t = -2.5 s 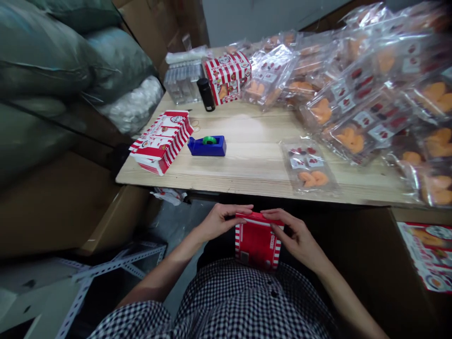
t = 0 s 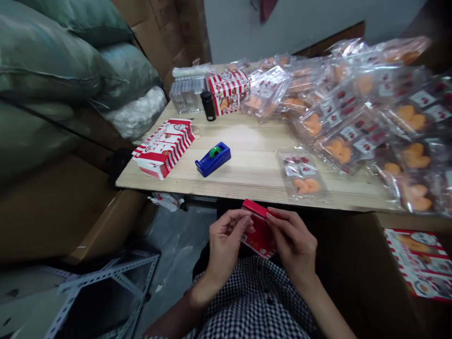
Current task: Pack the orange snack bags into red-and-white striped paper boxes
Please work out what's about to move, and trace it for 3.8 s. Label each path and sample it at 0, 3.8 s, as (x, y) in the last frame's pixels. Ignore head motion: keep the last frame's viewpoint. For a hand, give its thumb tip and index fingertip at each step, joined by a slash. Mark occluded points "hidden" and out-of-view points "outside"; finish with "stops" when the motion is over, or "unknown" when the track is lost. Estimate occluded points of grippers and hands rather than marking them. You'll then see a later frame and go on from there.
left hand: (249, 218)/(251, 215) (170, 160)/(165, 156)
right hand: (273, 225)/(264, 218) (283, 225)/(279, 216)

